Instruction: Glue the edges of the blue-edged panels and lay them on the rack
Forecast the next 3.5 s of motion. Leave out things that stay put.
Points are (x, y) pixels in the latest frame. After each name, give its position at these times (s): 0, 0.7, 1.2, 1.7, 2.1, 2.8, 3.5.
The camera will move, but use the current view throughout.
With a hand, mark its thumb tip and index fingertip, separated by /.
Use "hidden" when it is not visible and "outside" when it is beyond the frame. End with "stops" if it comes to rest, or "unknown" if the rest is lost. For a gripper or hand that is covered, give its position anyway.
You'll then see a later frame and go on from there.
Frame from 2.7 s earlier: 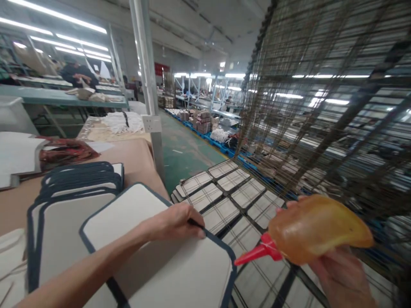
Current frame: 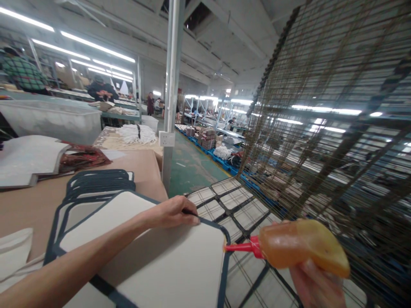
blue-edged white panel: (151, 252) (150, 251) (147, 248) (146, 244) (159, 243) (170, 249) (156, 259)
amber glue bottle with red nozzle: (297, 246) (292, 249) (294, 258) (293, 257) (291, 251) (275, 227) (261, 230)
left hand: (202, 223)/(190, 226) (197, 214)/(188, 220) (195, 211)/(186, 216) (190, 205)/(179, 210) (186, 195)/(176, 204) (180, 204)/(175, 213) (170, 202)/(165, 209)
right hand: (299, 249)/(303, 224) (294, 256)/(291, 229) (296, 263)/(289, 233) (295, 262)/(289, 234) (289, 255)/(295, 239) (275, 231)/(285, 219) (257, 237)/(273, 216)

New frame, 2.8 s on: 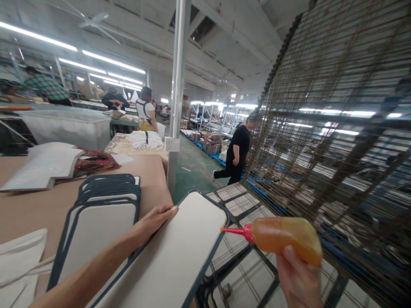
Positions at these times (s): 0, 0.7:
blue-edged white panel: (172, 255) (157, 265)
amber glue bottle with red nozzle: (281, 237) (265, 239)
left hand: (183, 209)/(178, 218) (173, 207)/(169, 214)
right hand: (281, 241)/(292, 229) (262, 247)/(279, 225)

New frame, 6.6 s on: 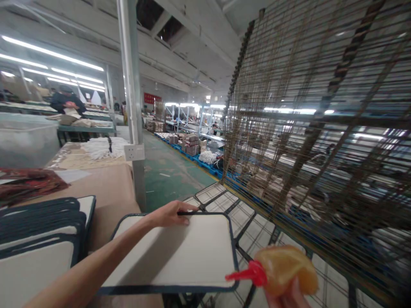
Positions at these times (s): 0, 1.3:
blue-edged white panel: (172, 252) (139, 288)
amber glue bottle with red nozzle: (283, 271) (301, 279)
left hand: (190, 224)/(199, 214) (168, 247)/(183, 239)
right hand: (289, 272)/(277, 255) (309, 291)/(297, 246)

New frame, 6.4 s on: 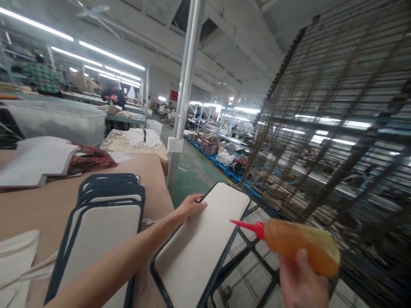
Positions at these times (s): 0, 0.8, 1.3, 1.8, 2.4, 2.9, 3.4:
blue-edged white panel: (202, 244) (199, 243) (202, 243) (210, 231) (223, 237) (223, 234) (224, 239)
amber glue bottle with red nozzle: (295, 242) (280, 235) (268, 229) (342, 287) (309, 287) (305, 298) (325, 288)
left hand: (210, 205)/(210, 198) (206, 210)/(209, 205) (212, 209)/(213, 206) (214, 199)/(211, 197) (229, 204)/(226, 201) stops
right hand: (298, 246)/(303, 238) (278, 239)/(297, 233) (264, 234)/(286, 228) (334, 296)/(329, 267) (308, 290)/(322, 267) (302, 302)/(319, 281) (339, 282)/(326, 267)

